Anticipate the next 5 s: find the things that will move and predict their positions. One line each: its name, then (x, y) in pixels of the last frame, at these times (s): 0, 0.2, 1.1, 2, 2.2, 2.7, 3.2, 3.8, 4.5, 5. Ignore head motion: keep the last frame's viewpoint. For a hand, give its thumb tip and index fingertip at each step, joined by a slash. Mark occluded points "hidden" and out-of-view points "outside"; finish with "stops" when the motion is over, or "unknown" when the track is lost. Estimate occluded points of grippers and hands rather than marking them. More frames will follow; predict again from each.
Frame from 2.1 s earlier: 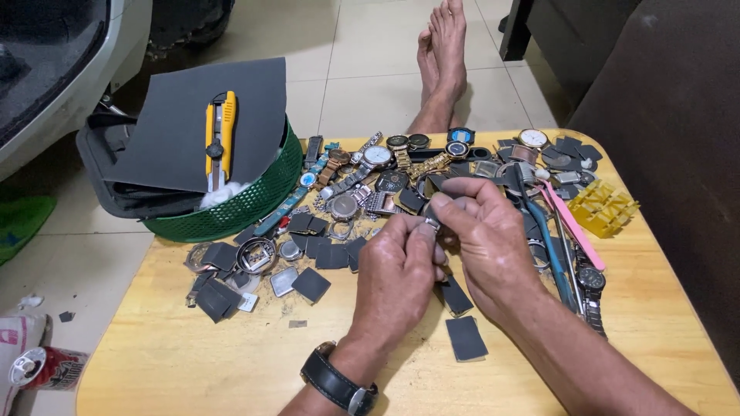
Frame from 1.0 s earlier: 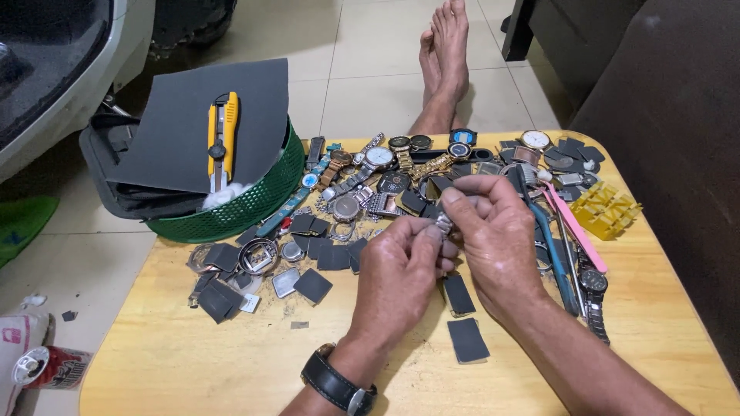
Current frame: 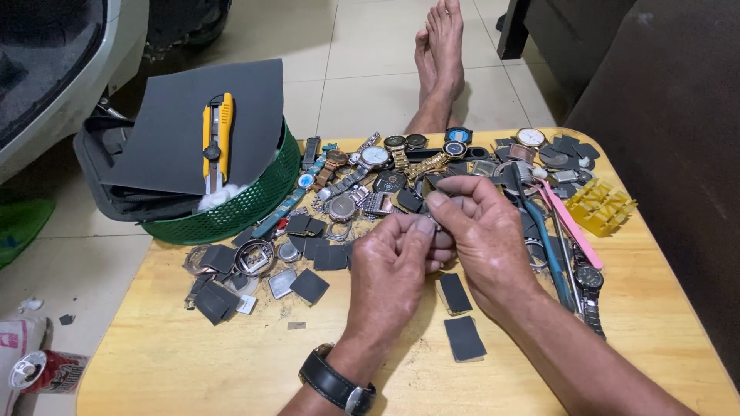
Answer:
small dark sandpaper piece: (427, 209) (424, 214) hidden hidden (428, 210) (425, 220) hidden hidden (427, 200) (410, 205)
left hand: (435, 231)/(440, 235) (423, 224)/(429, 228) (424, 227)/(430, 234) (429, 230)/(439, 237) (430, 231)/(440, 237) (418, 220)/(435, 227) (422, 221)/(431, 228) (428, 222)/(436, 233) (446, 234)/(449, 234) (426, 238)/(429, 241)
right hand: (435, 205)/(439, 186) (430, 211)/(432, 197) (433, 214)/(434, 190) (435, 214)/(435, 186) (437, 208)/(434, 191) (432, 214)/(429, 203) (428, 213)/(425, 196) (427, 207)/(426, 201) (434, 190)/(433, 194) (419, 212)/(415, 187)

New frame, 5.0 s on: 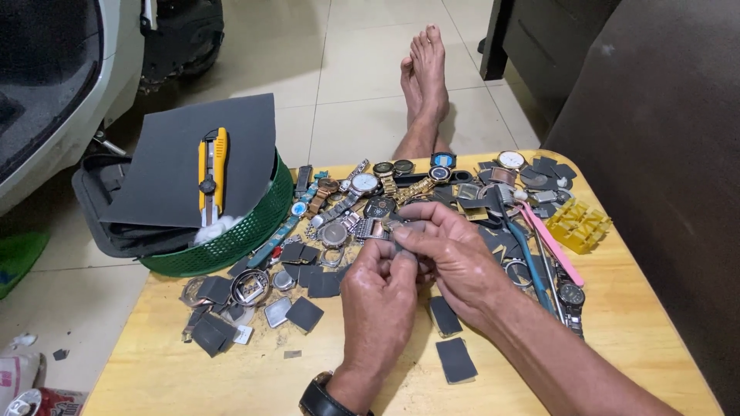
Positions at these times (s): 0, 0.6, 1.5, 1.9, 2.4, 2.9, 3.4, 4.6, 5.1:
silver metal link watch: (405, 246) (403, 246) (406, 245) (402, 230) (403, 229) (414, 241) (409, 246) (416, 234) (419, 227)
left hand: (411, 261)/(413, 264) (402, 258)/(413, 266) (406, 255)/(416, 259) (395, 248)/(404, 246) (399, 250)/(408, 252) (411, 255)/(419, 260) (396, 251)/(414, 249) stops
right hand: (402, 236)/(398, 212) (400, 230)/(403, 214) (409, 230)/(410, 202) (402, 239)/(408, 199) (400, 235)/(405, 203) (408, 231)/(411, 201) (402, 224)/(400, 218) (402, 228)/(410, 207) (403, 226)/(413, 199)

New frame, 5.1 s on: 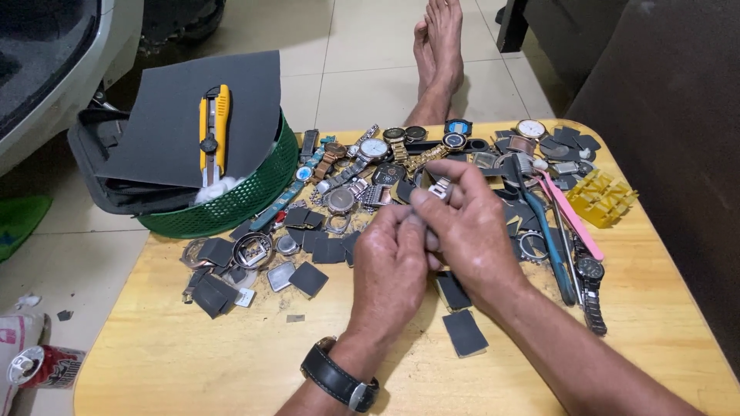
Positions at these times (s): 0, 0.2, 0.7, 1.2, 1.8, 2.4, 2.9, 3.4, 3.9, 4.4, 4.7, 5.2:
silver metal link watch: (435, 196) (434, 216) (435, 203) (430, 212) (436, 197) (430, 216) (430, 215) (427, 202) (414, 205) (417, 203) (419, 202) (430, 212)
right hand: (419, 194)/(430, 167) (430, 183)/(441, 164) (422, 189)/(439, 165) (437, 186)/(442, 167) (416, 195)/(438, 168) (433, 185)/(446, 168) (428, 193)/(444, 169) (420, 199)/(432, 163) (419, 195)/(434, 170) (419, 193)/(430, 176) (412, 198)/(430, 174) (428, 183)/(439, 171)

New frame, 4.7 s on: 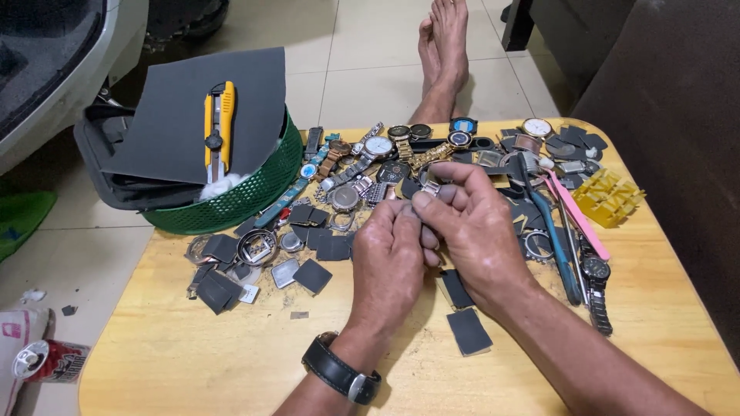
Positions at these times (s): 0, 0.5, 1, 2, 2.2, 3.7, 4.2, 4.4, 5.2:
silver metal link watch: (422, 199) (433, 209) (434, 214) (439, 216) (437, 214) (431, 209) (429, 212) (430, 204) (407, 207)
left hand: (407, 212)/(429, 214) (418, 217)/(441, 222) (417, 219)/(440, 222) (421, 220)/(440, 225) (430, 222)/(439, 228) (414, 214)/(435, 217) (414, 214)/(436, 216) (418, 214)/(437, 221) (411, 195)/(412, 208)
right hand: (416, 195)/(433, 171) (431, 180)/(443, 168) (427, 184)/(442, 167) (428, 182)/(445, 169) (431, 191)/(441, 171) (432, 180)/(443, 168) (425, 186)/(437, 169) (414, 191)/(429, 172) (417, 199)/(411, 188)

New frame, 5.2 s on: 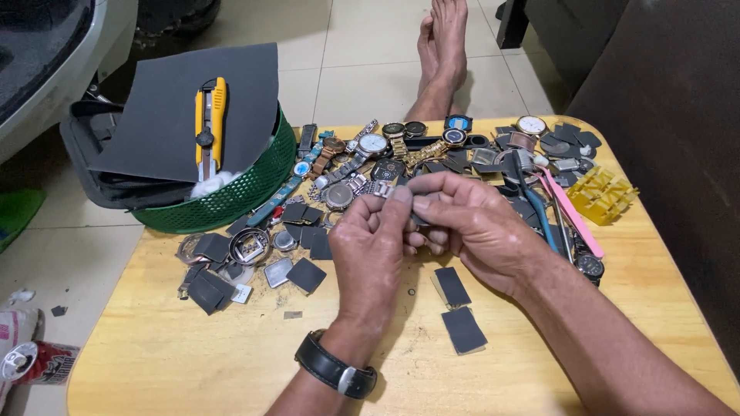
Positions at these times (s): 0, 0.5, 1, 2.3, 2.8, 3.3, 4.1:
silver metal link watch: (402, 205) (406, 211) (432, 211) (427, 208) (419, 205) (429, 209) (416, 198)
left hand: (406, 193)/(408, 206) (403, 202)/(411, 209) (423, 220)/(438, 232) (415, 219)/(433, 225) (406, 212)/(427, 217) (415, 214)/(437, 223) (402, 209)/(424, 215)
right hand: (413, 196)/(407, 186) (429, 188)/(426, 177) (428, 187)/(431, 171) (427, 184)/(435, 168) (421, 186)/(429, 166) (427, 182)/(435, 177) (428, 176)/(424, 178)

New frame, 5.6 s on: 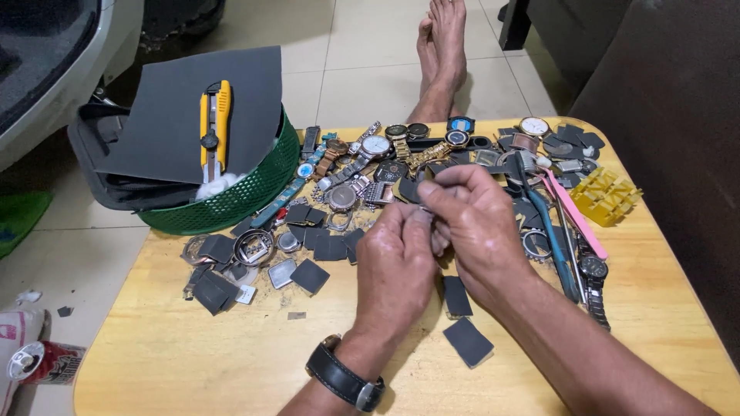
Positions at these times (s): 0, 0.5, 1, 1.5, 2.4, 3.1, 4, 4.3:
silver metal link watch: (424, 209) (424, 211) (439, 208) (422, 207) (432, 215) (439, 210) (426, 212) (426, 211)
small dark sandpaper piece: (421, 199) (423, 200) (437, 189) (433, 194) (426, 203) (431, 199) (425, 201) (424, 202)
left hand: (414, 217)/(435, 223) (413, 218)/(433, 220) (425, 224)/(442, 228) (409, 208)/(432, 230) (426, 220)/(433, 235) (431, 222)/(438, 235) (423, 218)/(431, 229) (425, 215)/(433, 230)
right hand: (425, 183)/(435, 174) (427, 186)/(432, 176) (438, 173)/(441, 167) (423, 193)/(436, 177) (431, 197)/(432, 175) (439, 182)/(440, 176) (428, 200)/(425, 170) (428, 199)/(427, 182)

